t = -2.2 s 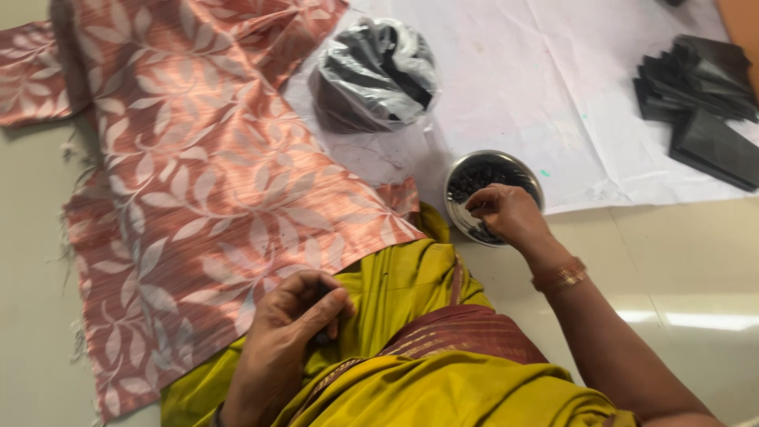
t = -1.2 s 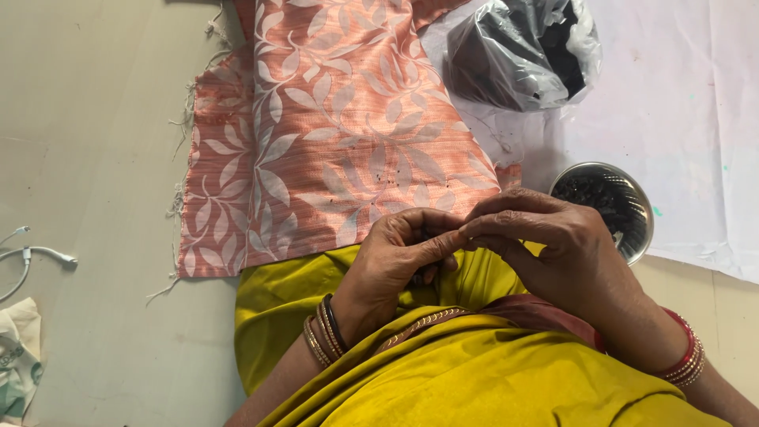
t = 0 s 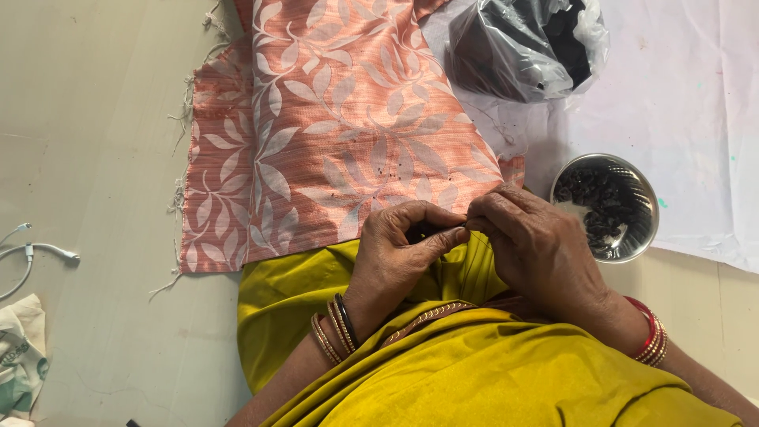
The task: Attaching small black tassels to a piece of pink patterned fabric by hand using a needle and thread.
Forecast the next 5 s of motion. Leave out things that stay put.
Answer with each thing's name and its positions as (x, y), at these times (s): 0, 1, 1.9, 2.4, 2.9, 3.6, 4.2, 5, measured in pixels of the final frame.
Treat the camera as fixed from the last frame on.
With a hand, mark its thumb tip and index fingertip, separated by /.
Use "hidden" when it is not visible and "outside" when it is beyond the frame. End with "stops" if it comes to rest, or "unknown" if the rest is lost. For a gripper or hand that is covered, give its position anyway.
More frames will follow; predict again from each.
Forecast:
small black tassel bunch: (429, 228) (457, 222) (463, 212) (451, 199) (459, 203) (456, 213) (464, 213) (451, 193)
left hand: (463, 236)/(460, 225) (467, 238)/(471, 231) (461, 228)/(462, 213) (449, 215)/(448, 210) (452, 215)/(454, 206) (450, 212)/(456, 208) (457, 216)/(460, 211) (445, 203)/(443, 189)
right hand: (479, 221)/(477, 212) (478, 228)/(492, 230) (482, 221)/(473, 234) (465, 235)/(468, 204) (474, 224)/(466, 214) (500, 191)/(472, 192) (512, 199)/(495, 205) (499, 235)/(471, 246)

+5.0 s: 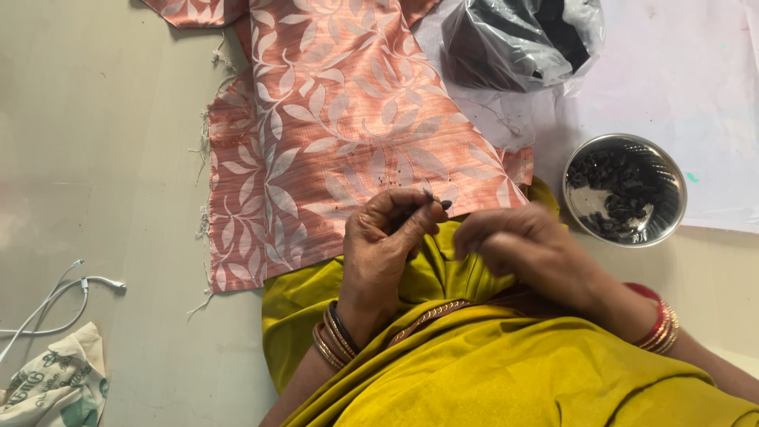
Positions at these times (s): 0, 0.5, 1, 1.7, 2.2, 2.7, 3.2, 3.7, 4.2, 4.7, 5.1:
small black tassel bunch: (438, 202) (462, 249) (452, 226) (447, 223) (453, 255) (437, 239) (439, 227) (442, 228) (424, 205) (429, 208) (423, 217)
left hand: (432, 212)/(430, 198) (458, 249)/(464, 239) (444, 230)/(445, 224) (445, 222)/(442, 217) (459, 258)/(463, 252) (456, 249)/(462, 230) (445, 237)/(442, 224) (447, 239)/(439, 229) (420, 211)/(417, 200) (428, 217)/(431, 208) (422, 217)/(428, 207)
right hand: (493, 237)/(467, 250) (507, 220)/(498, 230) (466, 255)/(450, 269) (477, 248)/(458, 249) (479, 222)/(466, 232) (497, 209)/(482, 217) (512, 208)/(494, 221) (523, 249)/(523, 273) (633, 272)/(550, 284) (513, 278)/(443, 195) (506, 253)/(441, 234)

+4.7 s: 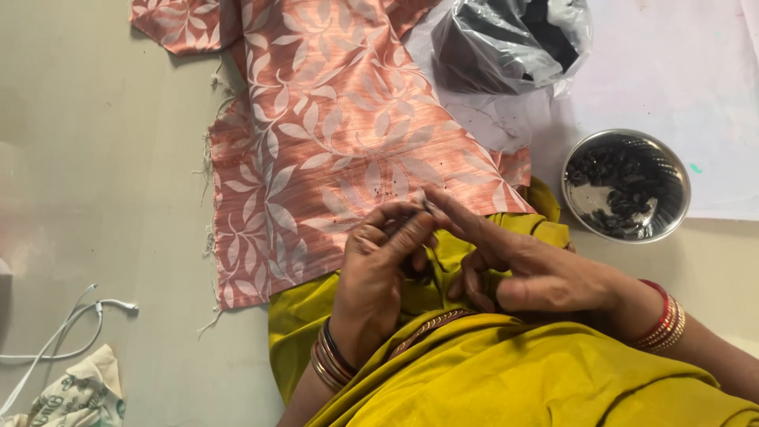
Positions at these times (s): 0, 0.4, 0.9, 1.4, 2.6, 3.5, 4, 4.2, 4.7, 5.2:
small black tassel bunch: (422, 211) (415, 221) (413, 237) (426, 237) (416, 230) (411, 235) (436, 263) (440, 265) (433, 276) (428, 255)
left hand: (422, 220)/(424, 211) (414, 221)/(420, 210) (437, 242)/(437, 229) (446, 245)/(435, 230) (432, 235)/(430, 222) (433, 238)/(435, 227) (463, 273)/(468, 267) (465, 277)/(469, 269) (466, 295)/(465, 282) (451, 264)/(440, 247)
right hand: (502, 279)/(434, 197) (499, 253)/(436, 236) (643, 125)/(598, 130) (539, 179)/(514, 163) (608, 176)/(474, 133) (527, 181)/(448, 209) (586, 149)/(548, 144) (606, 141)/(575, 140) (625, 134)/(607, 152) (476, 270)/(442, 239)

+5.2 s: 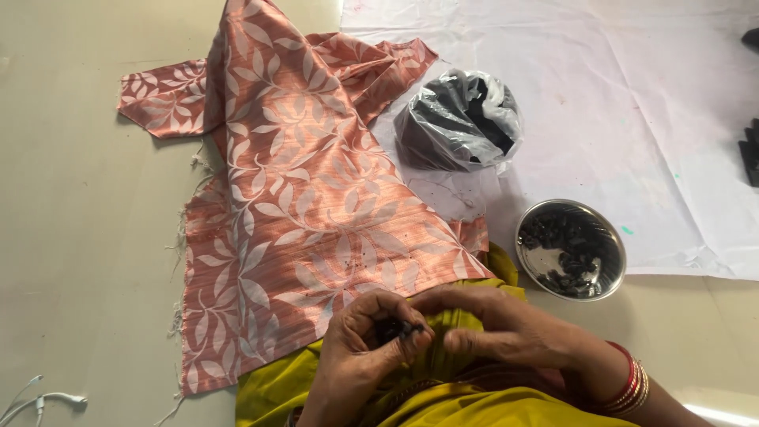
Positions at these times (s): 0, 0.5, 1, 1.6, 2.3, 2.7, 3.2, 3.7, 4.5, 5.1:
small black tassel bunch: (400, 329) (377, 309) (397, 319) (405, 323) (377, 306) (383, 315) (427, 354) (430, 363) (423, 358) (416, 349)
left hand: (421, 336)/(410, 320) (399, 311)/(391, 303) (405, 325)/(406, 309) (416, 330)/(420, 316) (380, 301)/(386, 281) (401, 318)/(402, 305) (403, 366)/(445, 355) (416, 371)/(451, 362) (421, 366)/(447, 359) (426, 358)/(436, 352)
right hand: (444, 343)/(412, 312) (477, 318)/(462, 341) (545, 269)/(431, 225) (540, 288)/(429, 223) (454, 393)/(405, 304) (476, 271)/(429, 272) (530, 215)/(501, 212) (572, 202)/(544, 205) (551, 210)/(540, 223) (595, 196)/(576, 213)

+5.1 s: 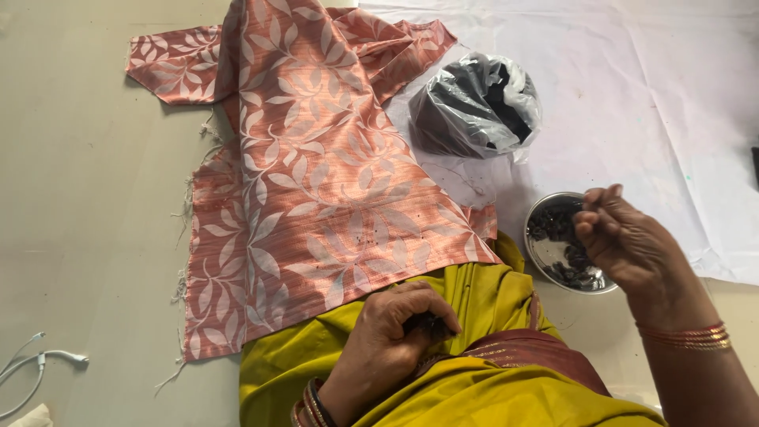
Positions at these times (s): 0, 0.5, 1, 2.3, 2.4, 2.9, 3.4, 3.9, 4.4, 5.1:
small black tassel bunch: (427, 324) (412, 299) (409, 298) (375, 226) (375, 241) (375, 244) (377, 241) (385, 192) (358, 202) (356, 204)
left hand: (436, 333)/(448, 327) (428, 306)/(435, 289) (423, 302)/(429, 292) (405, 242)/(403, 228) (411, 258)/(409, 233) (389, 197)/(395, 200) (376, 199)/(372, 156) (336, 214)/(335, 192) (324, 218)/(320, 189) (322, 222)/(317, 187)
right hand: (616, 184)/(594, 201) (719, 241)/(693, 258) (651, 256)/(634, 257) (496, 196)/(477, 219) (501, 192)/(488, 219) (480, 209)/(466, 227) (430, 184)/(406, 187) (414, 113)/(369, 103) (393, 120)/(351, 115) (398, 145)/(384, 152)

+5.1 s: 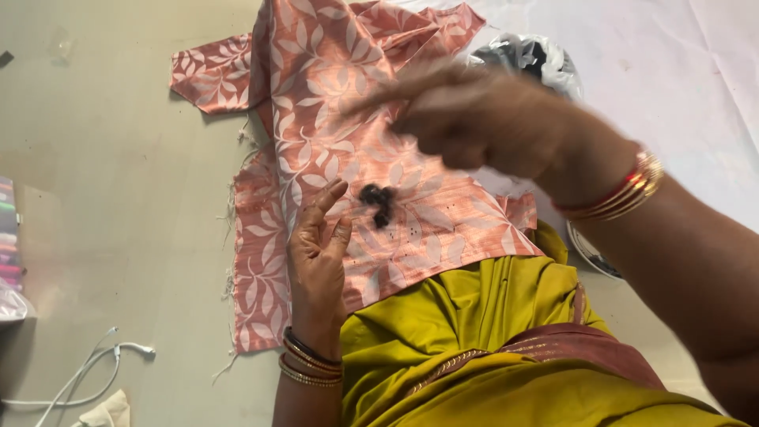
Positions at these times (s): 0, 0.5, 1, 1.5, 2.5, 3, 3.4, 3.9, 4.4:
small black tassel bunch: (378, 203) (429, 195) (416, 219) (383, 199) (423, 218) (399, 208) (394, 210) (408, 218) (426, 224)
left hand: (349, 219)/(343, 183) (343, 213)/(336, 178) (427, 226)/(423, 191) (398, 189)/(401, 180) (444, 226)/(445, 223) (420, 208)/(410, 199) (413, 214)/(416, 211) (429, 222)/(426, 216) (431, 227)/(451, 221)
right hand: (418, 140)/(404, 148) (417, 97)/(352, 86) (402, 92)/(349, 100) (623, 113)/(578, 109) (482, 203)/(475, 206) (512, 204)/(505, 231) (592, 234)/(596, 228) (456, 237)/(426, 218) (481, 224)/(469, 236)

